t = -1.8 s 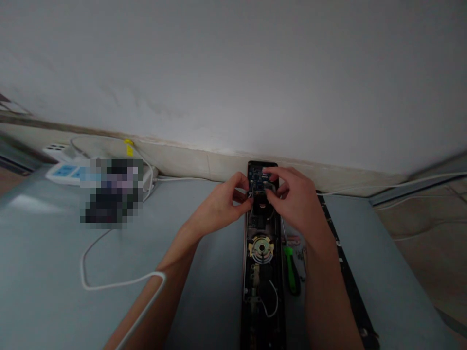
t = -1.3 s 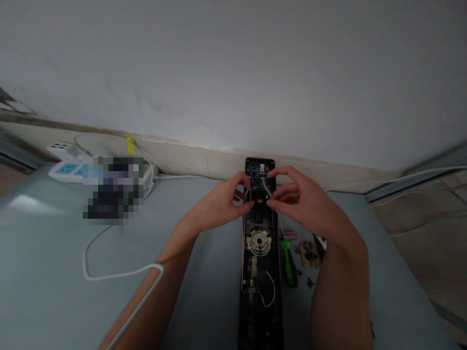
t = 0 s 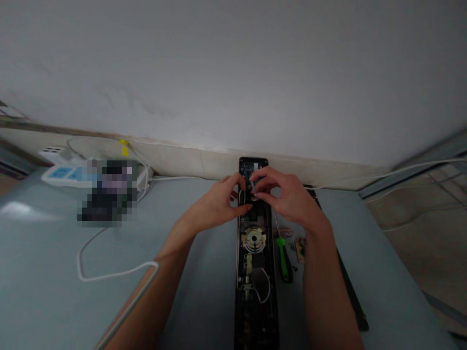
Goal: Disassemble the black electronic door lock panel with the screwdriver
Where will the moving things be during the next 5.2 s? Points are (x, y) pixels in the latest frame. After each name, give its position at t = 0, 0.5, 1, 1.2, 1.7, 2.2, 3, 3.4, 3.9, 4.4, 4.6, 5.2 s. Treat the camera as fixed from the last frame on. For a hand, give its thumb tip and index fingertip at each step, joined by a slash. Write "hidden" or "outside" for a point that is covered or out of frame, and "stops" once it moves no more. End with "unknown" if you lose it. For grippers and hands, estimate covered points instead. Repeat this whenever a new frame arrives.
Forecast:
right hand: (258, 195)/(249, 183) (256, 196)/(249, 185) (258, 196)/(254, 190) (258, 198)/(255, 193) (258, 197)/(256, 194) (258, 199)/(255, 195) (259, 196)/(263, 191) (259, 195)/(263, 191) (258, 195)/(261, 192) (259, 197)/(259, 196) (262, 201)/(261, 199) (263, 202)/(255, 205)

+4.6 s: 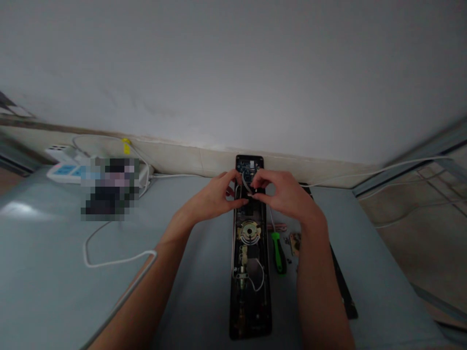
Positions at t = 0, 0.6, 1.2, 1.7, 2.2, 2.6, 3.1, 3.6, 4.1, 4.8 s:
green and black screwdriver: (277, 241) (277, 241) (277, 241) (277, 241) (280, 240) (312, 224) (348, 241) (344, 242) (344, 242) (333, 242)
left hand: (246, 201)/(243, 188) (247, 201)/(248, 194) (246, 200)/(249, 195) (249, 201)/(240, 186) (269, 222)/(270, 185) (264, 222)/(266, 192) (278, 228)/(288, 217) (289, 242)/(285, 245) (286, 239)/(283, 242) (286, 239)/(283, 243)
right hand: (256, 196)/(254, 194) (257, 197)/(249, 200) (256, 196)/(248, 201) (278, 209)/(277, 205) (279, 244)/(281, 237) (312, 224)/(312, 219) (339, 216)/(347, 206) (333, 223)/(337, 211) (332, 223)/(335, 212) (322, 225)/(324, 213)

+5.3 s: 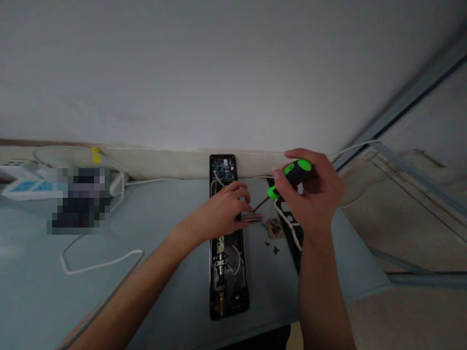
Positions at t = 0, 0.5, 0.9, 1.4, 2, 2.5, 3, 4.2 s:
green and black screwdriver: (280, 187) (239, 153) (227, 150) (223, 151) (222, 151) (222, 149) (224, 148) (199, 134)
left hand: (251, 223)/(252, 218) (235, 201)/(232, 197) (228, 194)/(228, 195) (223, 192)/(223, 191) (220, 195)/(219, 192) (220, 194)/(219, 194) (220, 194)/(221, 193) (200, 172)/(201, 170)
right hand: (274, 172)/(284, 159) (253, 147)/(259, 135) (244, 147)/(250, 134) (244, 149)/(250, 133) (240, 147)/(247, 133) (241, 146)/(247, 131) (242, 145)/(249, 130) (223, 158)/(239, 113)

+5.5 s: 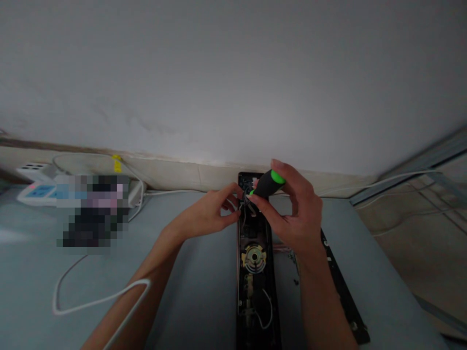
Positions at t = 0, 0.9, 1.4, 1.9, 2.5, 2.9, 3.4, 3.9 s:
green and black screwdriver: (258, 191) (268, 189) (262, 191) (265, 196) stops
left hand: (241, 213)/(244, 202) (246, 200)/(245, 190) (242, 209)/(244, 202) (242, 209)/(246, 204) stops
right hand: (253, 199)/(277, 164) (267, 195)/(279, 162) (259, 198)/(272, 162) (285, 198)/(277, 168) (286, 193)/(285, 161) (285, 197)/(277, 164) (286, 193)/(279, 162) (280, 194)/(275, 164)

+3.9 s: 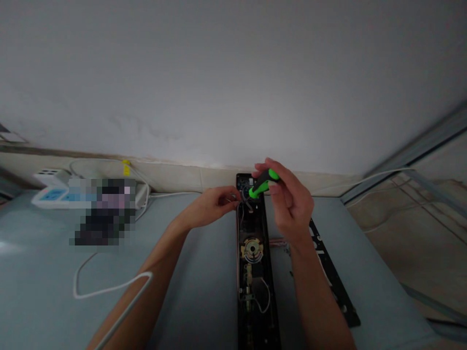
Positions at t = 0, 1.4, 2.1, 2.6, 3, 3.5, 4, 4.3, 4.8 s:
green and black screwdriver: (258, 188) (255, 192) (255, 191) (314, 207) (314, 223) (309, 225) (317, 216) (311, 192) (301, 189)
left hand: (242, 204)/(243, 204) (242, 207)/(243, 204) (241, 208)/(241, 203) (253, 192)/(254, 190) (289, 244)/(289, 243) (289, 242)/(288, 243) (270, 219)/(282, 221) (260, 230)/(277, 226) (262, 223)/(259, 228)
right hand: (271, 186)/(265, 162) (253, 195)/(256, 171) (251, 197)/(257, 174) (309, 200)/(319, 178) (307, 219)/(310, 204) (303, 220)/(304, 206) (310, 200)/(310, 182) (314, 174)/(324, 163) (306, 173)/(318, 160)

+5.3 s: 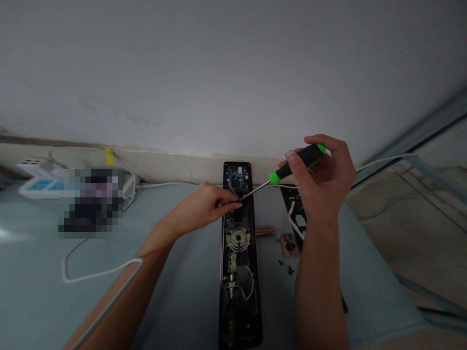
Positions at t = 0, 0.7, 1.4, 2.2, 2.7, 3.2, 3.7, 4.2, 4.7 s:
green and black screwdriver: (282, 173) (282, 172) (279, 173) (278, 172) (282, 171) (265, 182) (256, 179) stops
left hand: (240, 204)/(241, 208) (238, 206)/(248, 200) (239, 210)/(250, 208) (239, 211)/(251, 209) (242, 208)/(253, 193) (234, 206)/(244, 203) (234, 204)/(237, 195) (238, 203)/(229, 184) (239, 205)/(232, 187)
right hand: (288, 156)/(304, 143) (289, 157)/(305, 140) (284, 158)/(302, 133) (281, 162)/(301, 133) (273, 176)/(298, 135) (259, 185)/(262, 161) (251, 185)/(248, 150) (276, 175)/(258, 154) (275, 174)/(260, 151)

